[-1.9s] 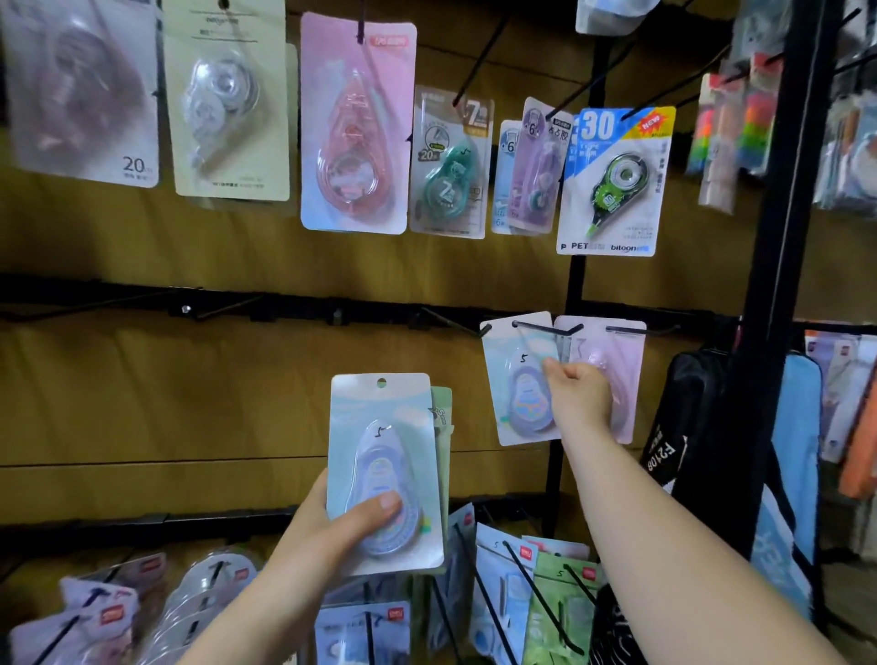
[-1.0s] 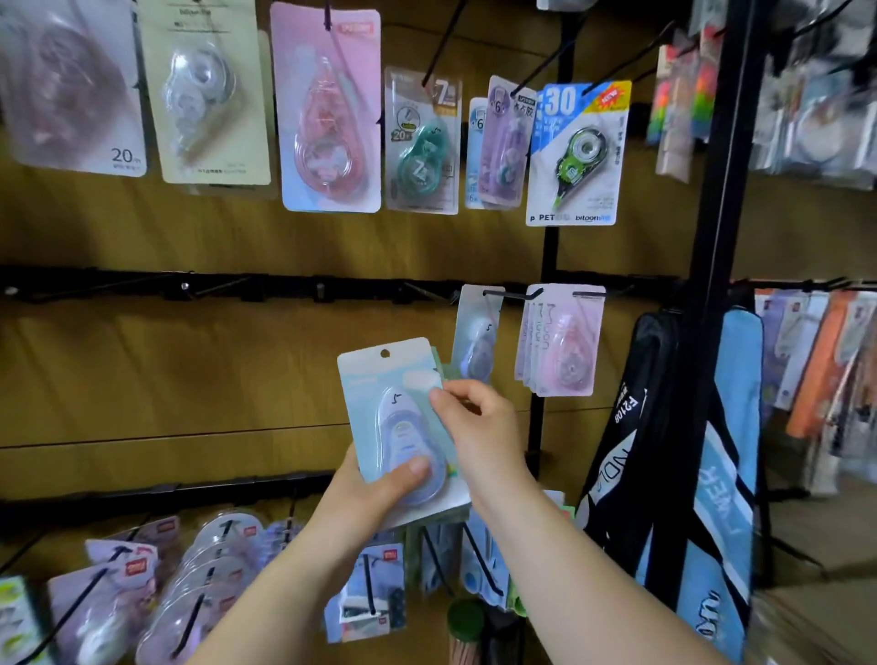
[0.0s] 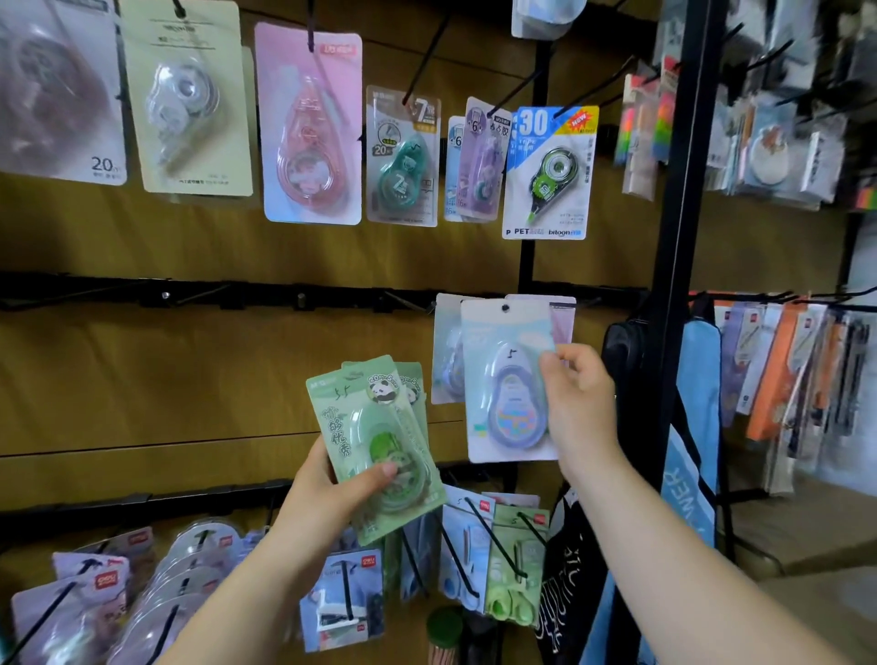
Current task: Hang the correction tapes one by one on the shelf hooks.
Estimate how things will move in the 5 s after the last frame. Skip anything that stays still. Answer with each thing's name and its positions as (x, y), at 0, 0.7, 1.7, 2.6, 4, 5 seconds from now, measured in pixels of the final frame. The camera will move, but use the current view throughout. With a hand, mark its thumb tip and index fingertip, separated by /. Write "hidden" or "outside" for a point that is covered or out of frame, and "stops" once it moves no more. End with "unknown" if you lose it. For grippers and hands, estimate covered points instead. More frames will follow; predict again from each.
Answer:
pale blue correction tape pack: (510, 381) (531, 374) (478, 330) stops
green panda correction tape pack: (374, 447) (376, 449) (350, 432) (422, 379) (448, 373) (455, 376)
green panda correction tape pack: (412, 398) (415, 397) (388, 394) (371, 446) (309, 415) (315, 407)
left hand: (397, 463)/(383, 433) (396, 465)/(383, 434) (366, 452)/(354, 409) (376, 475)/(372, 415) (294, 449)/(296, 400) (301, 443)/(305, 392)
right hand: (544, 349)/(539, 353) (560, 331)/(555, 339) (514, 348)/(511, 349) (448, 366)/(440, 381) (476, 340)/(468, 355) (480, 352)/(467, 360)

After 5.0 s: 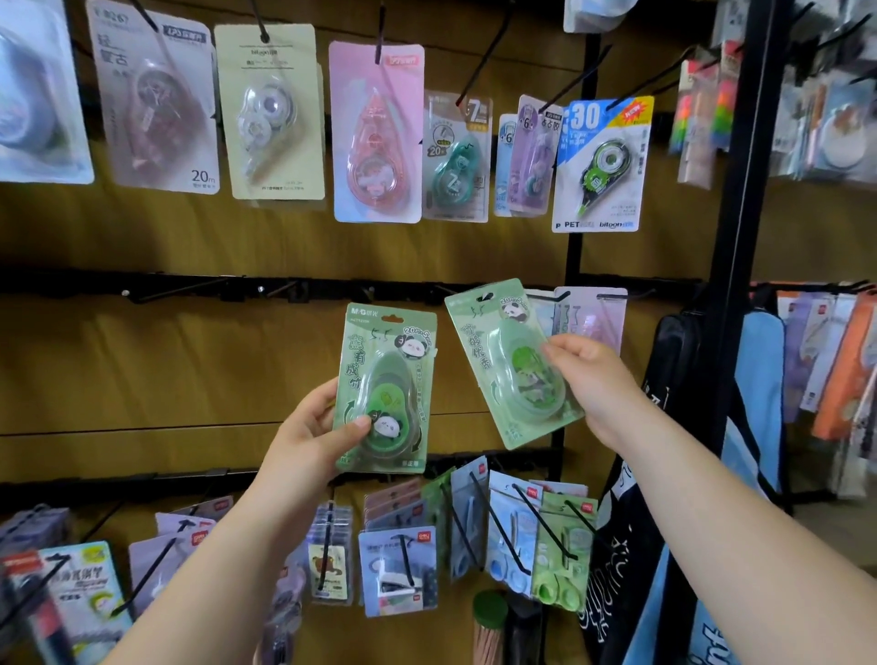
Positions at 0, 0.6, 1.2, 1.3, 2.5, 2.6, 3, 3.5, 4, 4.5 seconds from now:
green panda correction tape pack: (513, 363) (496, 363) (456, 340) (454, 339) (444, 337) stops
green panda correction tape pack: (385, 389) (381, 396) (368, 393) (370, 392) (501, 357) (505, 360) (509, 366) (509, 366) (495, 363) (511, 368)
left hand: (374, 421)/(375, 376) (373, 432)/(375, 388) (358, 426)/(363, 387) (362, 428)/(367, 385) (484, 392)/(456, 349) (489, 392)/(461, 351) (471, 427)/(465, 396) (479, 428)/(478, 419) (461, 424)/(462, 418) (489, 422)/(493, 430)
right hand: (534, 342)/(522, 349) (519, 353)/(507, 351) (482, 337)/(471, 343) (484, 345)/(479, 342) (509, 310)/(502, 325) (512, 314)/(506, 328) (516, 320)/(510, 334) (509, 317)/(500, 332) (500, 318)/(503, 344) (504, 320)/(507, 336)

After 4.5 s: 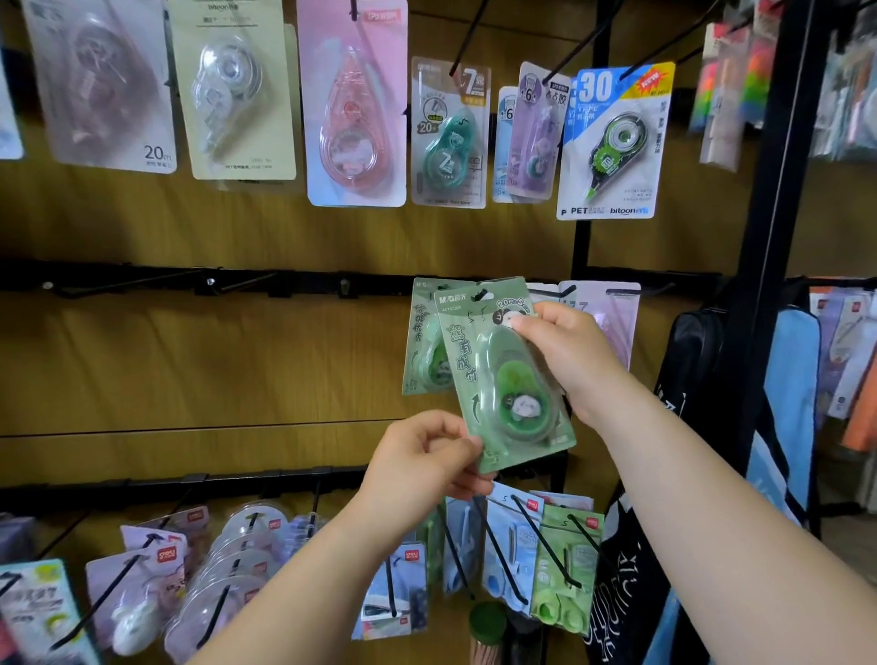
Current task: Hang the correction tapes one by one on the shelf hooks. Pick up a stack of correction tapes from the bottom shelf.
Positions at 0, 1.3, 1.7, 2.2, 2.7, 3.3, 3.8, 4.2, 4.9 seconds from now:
green panda correction tape pack: (504, 376) (458, 348) (454, 347) (448, 342) stops
left hand: (481, 436)/(483, 447) (418, 377)/(424, 387) (408, 387)/(418, 414) outside outside outside outside outside outside
right hand: (500, 317)/(503, 336) (469, 306)/(477, 323) (476, 329)/(474, 340) (414, 541)/(407, 576) outside outside outside outside outside

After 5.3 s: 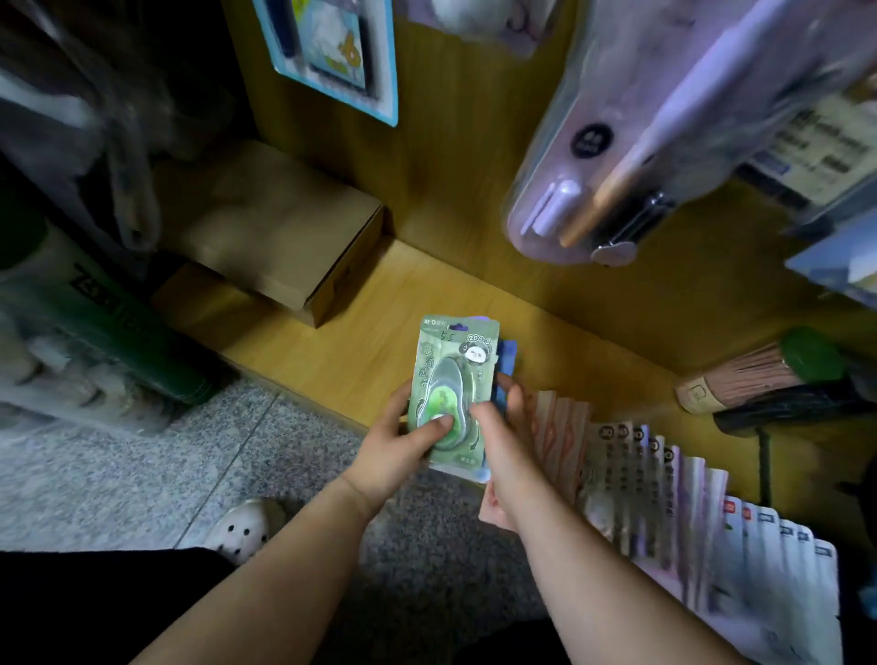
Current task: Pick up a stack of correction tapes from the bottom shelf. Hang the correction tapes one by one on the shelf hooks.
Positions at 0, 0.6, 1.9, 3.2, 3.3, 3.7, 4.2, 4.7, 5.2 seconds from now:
green panda correction tape pack: (454, 394) (623, 574) hidden hidden hidden hidden hidden hidden hidden
teal correction tape pack: (486, 381) (470, 334) hidden hidden hidden hidden hidden hidden hidden
left hand: (460, 420)/(446, 377) (485, 530)/(509, 435) unknown
right hand: (459, 393)/(470, 368) (577, 479)/(617, 402) unknown

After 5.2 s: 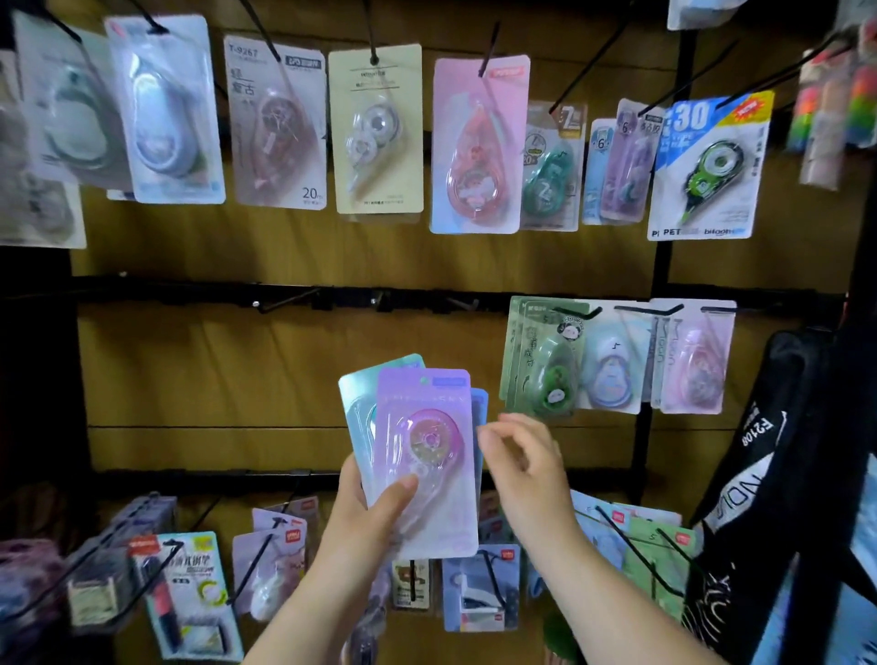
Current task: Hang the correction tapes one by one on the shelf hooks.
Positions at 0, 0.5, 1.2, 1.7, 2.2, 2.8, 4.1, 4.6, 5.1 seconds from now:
purple correction tape pack: (426, 462) (399, 457) (414, 444) (416, 449) (437, 441) (503, 378) (448, 352) (444, 350) (426, 355)
teal correction tape pack: (359, 418) (335, 423) (344, 432) (343, 443) (347, 461) (365, 463) (319, 435) (334, 438) (369, 437)
bright blue correction tape pack: (480, 418) (446, 412) hidden hidden (402, 556) (417, 429) (366, 402) (383, 403) (417, 393)
left hand: (417, 464)/(399, 444) (392, 462)/(373, 437) (363, 458)/(378, 435) (374, 470)/(387, 448) (362, 468)/(370, 465) (364, 470)/(375, 462) (319, 443)/(331, 437) (336, 451)/(346, 444) (380, 455)/(387, 435)
right hand: (473, 433)/(467, 432) (418, 449)/(424, 445) (441, 430)/(442, 429) (445, 432)/(443, 429) (469, 423)/(466, 421) (546, 342)/(546, 356) (485, 348)/(485, 357) (451, 363)/(486, 345) (382, 414)/(393, 399)

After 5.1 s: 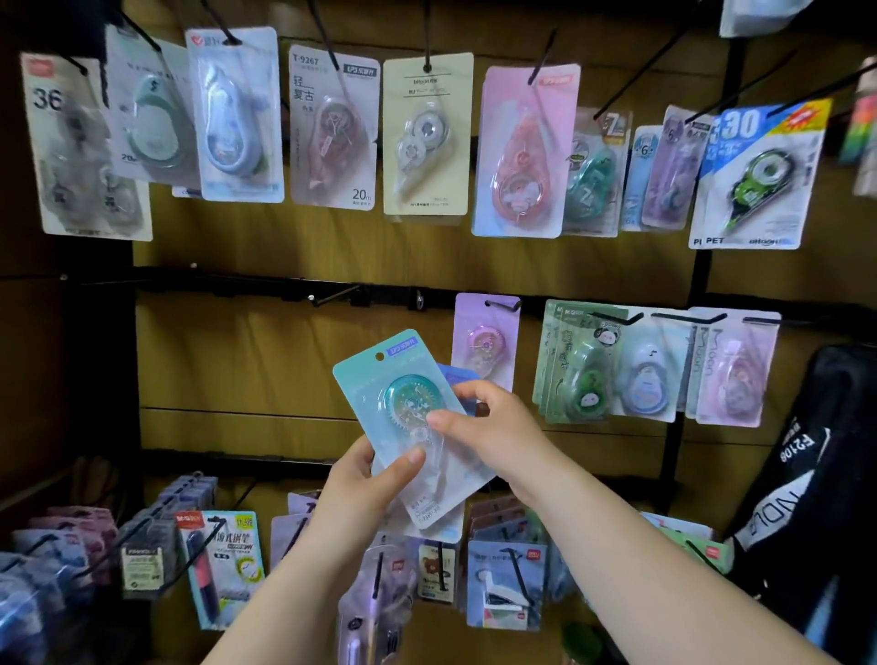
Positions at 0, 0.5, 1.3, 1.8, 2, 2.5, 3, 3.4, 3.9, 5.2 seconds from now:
teal correction tape pack: (414, 428) (491, 391) (550, 375) (566, 363) (555, 367) (500, 359) (486, 352) (494, 321) stops
bright blue correction tape pack: (459, 388) (418, 448) (421, 444) (421, 451) (426, 448) (399, 440) (388, 429) (401, 421) (417, 382) (413, 353)
left hand: (423, 445)/(429, 427) (420, 464)/(419, 434) (420, 459)/(419, 431) (423, 463)/(419, 437) (425, 459)/(423, 434) (398, 457)/(397, 433) (389, 445)/(388, 419) (401, 439)/(400, 409) (402, 420)/(407, 403) (394, 385)/(397, 394)
right hand: (425, 407)/(434, 394) (489, 382)/(512, 370) (556, 357)/(556, 337) (571, 349)/(568, 319) (558, 352)/(560, 327) (510, 351)/(519, 341) (482, 372)/(500, 365) (470, 350)/(457, 356) (452, 343)/(449, 350) (445, 317)/(436, 330)

